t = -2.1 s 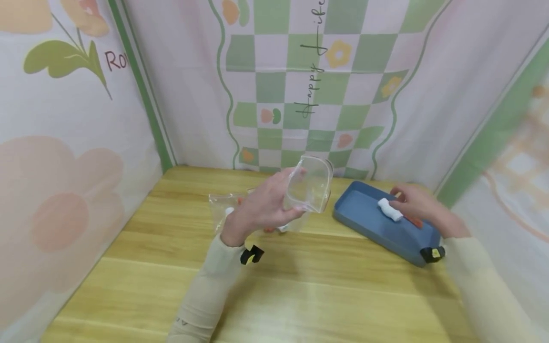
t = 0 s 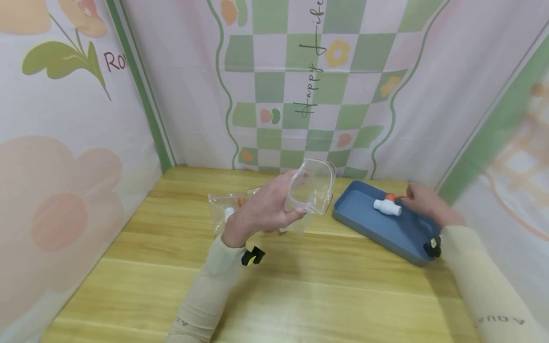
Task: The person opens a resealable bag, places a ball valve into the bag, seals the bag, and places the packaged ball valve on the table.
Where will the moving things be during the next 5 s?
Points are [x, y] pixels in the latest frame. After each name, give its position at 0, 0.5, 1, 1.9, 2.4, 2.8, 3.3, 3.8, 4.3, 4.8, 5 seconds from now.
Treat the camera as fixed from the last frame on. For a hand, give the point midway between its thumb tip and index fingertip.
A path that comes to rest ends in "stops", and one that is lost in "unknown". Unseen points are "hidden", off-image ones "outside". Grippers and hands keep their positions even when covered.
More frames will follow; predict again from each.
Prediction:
clear resealable plastic bag: [309, 192] [309, 193] [310, 193] [309, 195] [311, 196] [311, 196] [312, 197] [316, 200] [318, 202] [316, 207] [316, 208]
white ball valve with orange handle: [389, 206] [382, 205] [377, 204] [370, 199] [367, 183] [359, 175] [357, 167] [360, 168] [361, 173] [345, 177] [340, 178]
right hand: [416, 199] [403, 201] [391, 204] [382, 201] [377, 185] [370, 175] [368, 168] [372, 169] [375, 167] [358, 172] [354, 173]

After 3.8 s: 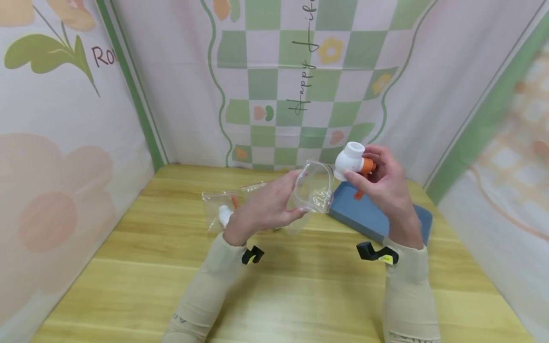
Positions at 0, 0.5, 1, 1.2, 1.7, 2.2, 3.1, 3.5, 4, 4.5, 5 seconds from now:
clear resealable plastic bag: [310, 195] [312, 198] [310, 202] [310, 204] [309, 209] [305, 209] [299, 229] [297, 225] [300, 218] [307, 220] [321, 217]
white ball valve with orange handle: [353, 162] [354, 165] [339, 170] [334, 170] [329, 172] [328, 173] [313, 186] [300, 181] [298, 191] [300, 216] [319, 216]
left hand: [320, 191] [321, 196] [323, 190] [323, 188] [327, 185] [323, 179] [327, 182] [317, 174] [319, 173] [319, 175] [320, 195]
right hand: [365, 164] [368, 161] [352, 166] [347, 167] [343, 167] [338, 169] [327, 182] [335, 193] [341, 181] [343, 178] [356, 174]

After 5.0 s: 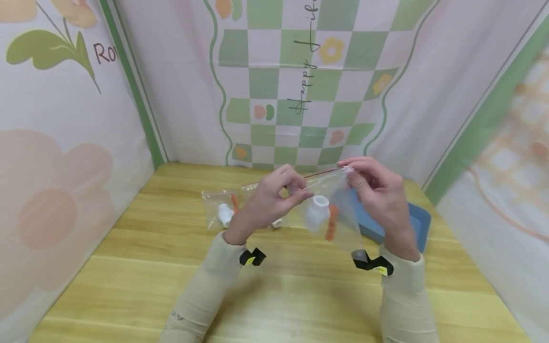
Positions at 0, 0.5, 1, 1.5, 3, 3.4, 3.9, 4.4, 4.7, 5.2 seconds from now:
clear resealable plastic bag: [322, 215] [317, 220] [305, 224] [296, 227] [305, 233] [302, 231] stops
white ball valve with orange handle: [319, 214] [308, 222] [305, 242] [282, 247] [307, 251] [303, 249] [291, 244] [296, 245] stops
left hand: [321, 194] [309, 202] [306, 203] [306, 204] [312, 207] [315, 202] stops
right hand: [356, 173] [360, 185] [356, 199] [341, 199] [332, 213] [335, 211] [324, 206] stops

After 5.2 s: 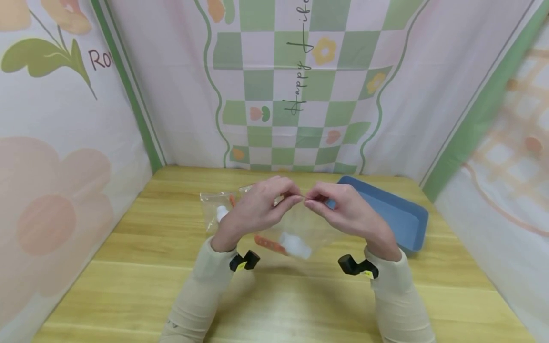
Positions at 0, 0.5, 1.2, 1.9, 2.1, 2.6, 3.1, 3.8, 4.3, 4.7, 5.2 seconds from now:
clear resealable plastic bag: [298, 229] [296, 228] [299, 232] [295, 231] [295, 231] [295, 230] [295, 227] [295, 223] [293, 222] [292, 219] [289, 217]
white ball valve with orange handle: [293, 246] [288, 245] [296, 251] [288, 249] [289, 247] [289, 246] [288, 242] [288, 240] [287, 241] [287, 237] [285, 235]
left hand: [313, 201] [308, 199] [314, 205] [307, 202] [307, 201] [306, 199] [303, 196] [297, 190] [293, 187] [290, 185] [284, 181]
right hand: [317, 207] [319, 207] [320, 210] [320, 212] [321, 211] [323, 212] [327, 213] [329, 212] [332, 211] stops

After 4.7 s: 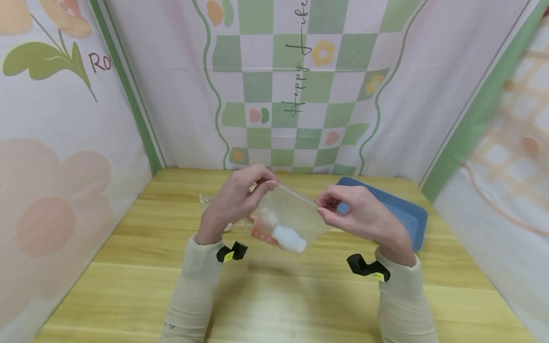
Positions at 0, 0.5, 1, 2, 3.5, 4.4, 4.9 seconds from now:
clear resealable plastic bag: [291, 220] [288, 218] [285, 217] [285, 212] [312, 214] [304, 205] [301, 204]
white ball valve with orange handle: [286, 238] [283, 236] [280, 236] [279, 232] [317, 229] [309, 219] [310, 218]
left hand: [288, 186] [282, 183] [278, 179] [275, 178] [304, 193] [294, 181] [288, 177]
right hand: [332, 212] [333, 212] [334, 210] [343, 207] [356, 191] [333, 177] [328, 178]

